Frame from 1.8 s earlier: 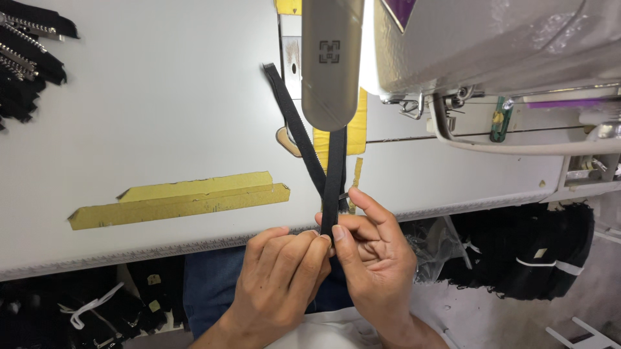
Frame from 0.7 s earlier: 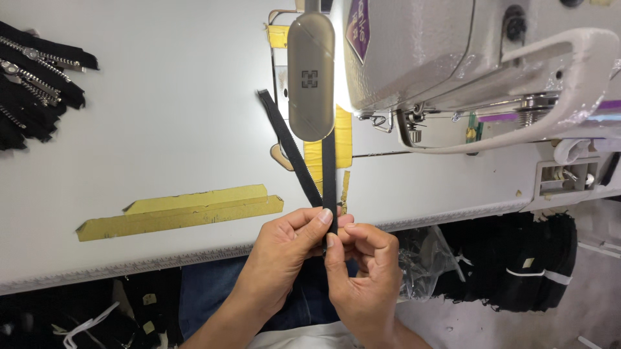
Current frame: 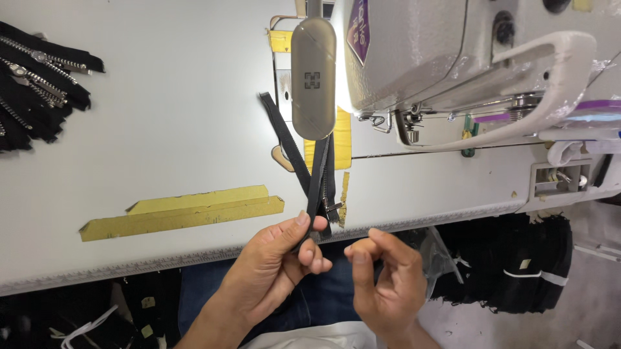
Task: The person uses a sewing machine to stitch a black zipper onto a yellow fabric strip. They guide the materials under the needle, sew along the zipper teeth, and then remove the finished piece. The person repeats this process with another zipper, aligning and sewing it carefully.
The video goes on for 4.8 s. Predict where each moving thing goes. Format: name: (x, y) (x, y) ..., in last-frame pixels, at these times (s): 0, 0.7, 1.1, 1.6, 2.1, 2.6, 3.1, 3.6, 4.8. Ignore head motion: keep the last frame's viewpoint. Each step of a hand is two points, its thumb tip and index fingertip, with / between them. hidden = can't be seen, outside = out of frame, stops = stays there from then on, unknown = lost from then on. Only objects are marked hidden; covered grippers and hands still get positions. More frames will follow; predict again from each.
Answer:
black zipper with fabric binding strip: (318, 179) (323, 160) (328, 171) (321, 179) (318, 181) (322, 173) (325, 166) (328, 160) (326, 161)
left hand: (305, 215)/(326, 224) (316, 221)/(333, 240) (314, 223)/(321, 220) (309, 149)/(315, 143) (315, 143)/(322, 142) (318, 153)/(327, 138) (322, 136)/(315, 126) (313, 138)/(306, 133) (315, 129)/(304, 125)
right hand: (360, 252)/(376, 233) (337, 181)/(317, 167) (338, 187)/(336, 172) (335, 190)/(324, 174) (336, 193)/(323, 176) (344, 138)/(330, 126) (347, 144)/(333, 130) (345, 144)/(329, 131) (347, 143)/(331, 122)

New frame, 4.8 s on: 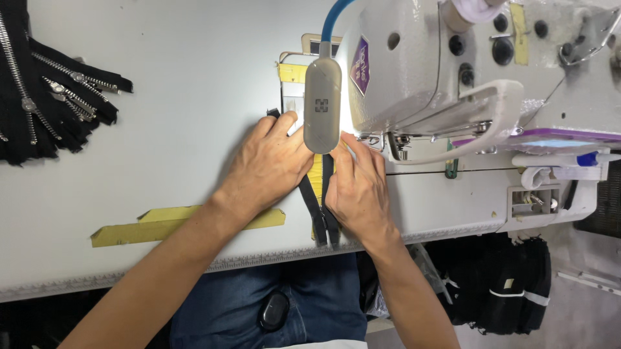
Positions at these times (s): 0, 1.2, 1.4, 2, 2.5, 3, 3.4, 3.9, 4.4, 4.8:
black zipper with fabric binding strip: (326, 179) (330, 196) (330, 195) (328, 194) (329, 191) (329, 193) (329, 193) (328, 193) (328, 194) (330, 189)
left hand: (317, 151)/(307, 147) (326, 221)/(334, 246) (328, 221)/(335, 245) (327, 220)/(337, 239) (330, 221)/(334, 246) (338, 219)/(339, 244) (335, 220)/(338, 242) (335, 219)/(339, 250) (319, 222)/(318, 217) (308, 170)/(315, 175)
right hand: (346, 164)/(331, 145) (328, 252)/(339, 249) (328, 251)/(336, 251) (325, 257)/(336, 252) (344, 195)/(332, 181) (328, 197)/(330, 184) (343, 199)/(330, 184) (337, 190)/(328, 176) (334, 195)/(329, 180) (336, 200)/(333, 183)

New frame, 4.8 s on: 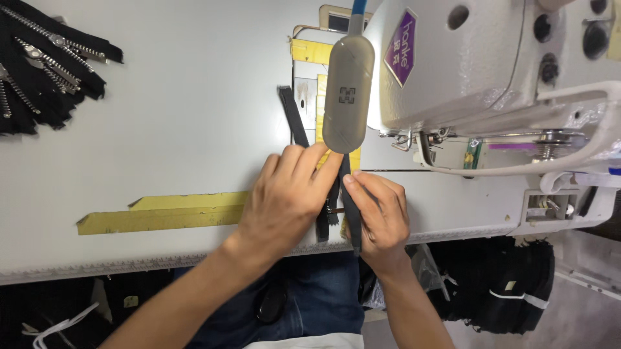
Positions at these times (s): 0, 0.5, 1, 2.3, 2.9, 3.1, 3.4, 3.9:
black zipper with fabric binding strip: (343, 184) (347, 186) (346, 188) (333, 175) (344, 181) (347, 183) (345, 184) (342, 182)
left hand: (321, 161)/(327, 167) (341, 152)/(353, 150) (345, 156)/(357, 152) (309, 182)/(316, 174) (332, 153)/(335, 146) (339, 155)/(342, 142) (339, 155)/(338, 142) (334, 147)/(320, 134)
right hand: (349, 197)/(348, 178) (359, 192)/(348, 179) (363, 197)/(343, 183) (341, 164)/(335, 150) (346, 172)/(341, 154) (358, 171)/(344, 155) stops

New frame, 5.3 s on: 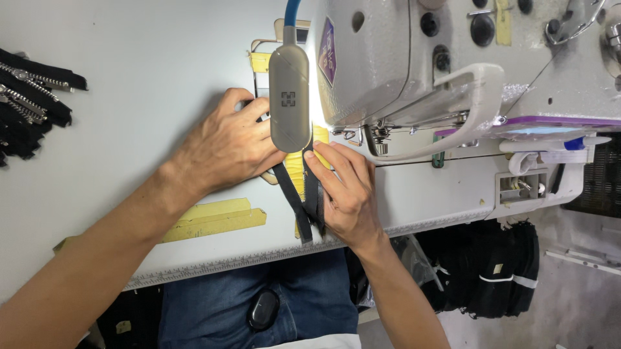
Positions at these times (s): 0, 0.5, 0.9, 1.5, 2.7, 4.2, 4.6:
black zipper with fabric binding strip: (310, 182) (310, 184) (309, 177) (305, 169) (305, 174) (311, 162) (305, 164)
left hand: (294, 148)/(271, 142) (292, 148)/(271, 142) (285, 127)/(275, 123) (287, 121)/(281, 113) (287, 140)/(289, 118) (294, 187)/(290, 168) (285, 201)/(283, 187)
right hand: (319, 171)/(305, 155) (321, 168)/(304, 154) (328, 157)/(303, 144) (307, 149)/(307, 145) (306, 149)/(307, 149) (309, 216)/(309, 202) (299, 231)/(297, 213)

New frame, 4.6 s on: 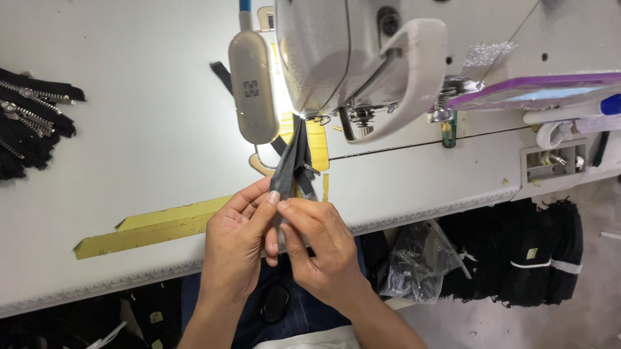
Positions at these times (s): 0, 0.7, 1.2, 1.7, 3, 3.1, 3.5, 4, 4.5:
black zipper with fabric binding strip: (292, 155) (286, 158) (279, 162) (283, 162) (293, 162) (293, 163) (287, 163) (293, 164) (296, 162)
left hand: (276, 195)/(277, 180) (272, 196)/(273, 189) (283, 198)/(280, 199) (281, 206)/(281, 197) (296, 196)/(297, 186) (297, 196)/(299, 186) (289, 199)/(290, 192) (289, 200)/(287, 188) (279, 194)/(285, 185)
right hand: (287, 225)/(282, 206) (302, 205)/(301, 187) (302, 177)/(285, 156) (293, 210)/(286, 188) (317, 194)/(312, 192) (315, 193)/(311, 191) (309, 198)/(305, 197) (315, 198)/(313, 193) (317, 194)/(315, 194)

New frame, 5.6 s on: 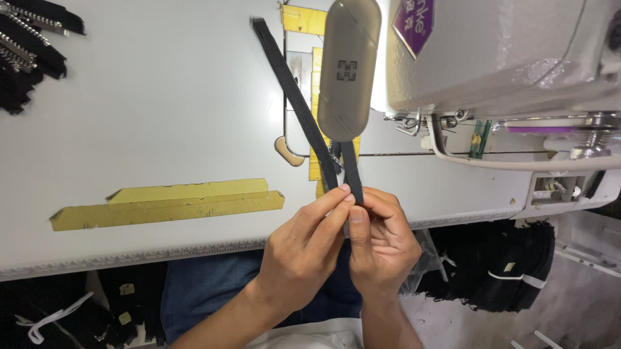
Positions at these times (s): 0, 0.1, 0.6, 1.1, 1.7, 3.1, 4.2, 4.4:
left hand: (342, 217)/(348, 199) (335, 219)/(347, 200) (336, 178)/(338, 205) (342, 187)/(345, 206) (338, 180)/(348, 199) (335, 208)/(329, 178) (328, 210)/(332, 189) (328, 184)/(334, 202)
right hand: (358, 209)/(354, 196) (359, 204)/(355, 197) (344, 206)/(344, 200) (346, 208)/(344, 211) (353, 215)/(361, 200) (349, 178)/(342, 182) (344, 191)/(338, 193) (344, 192)/(340, 195)

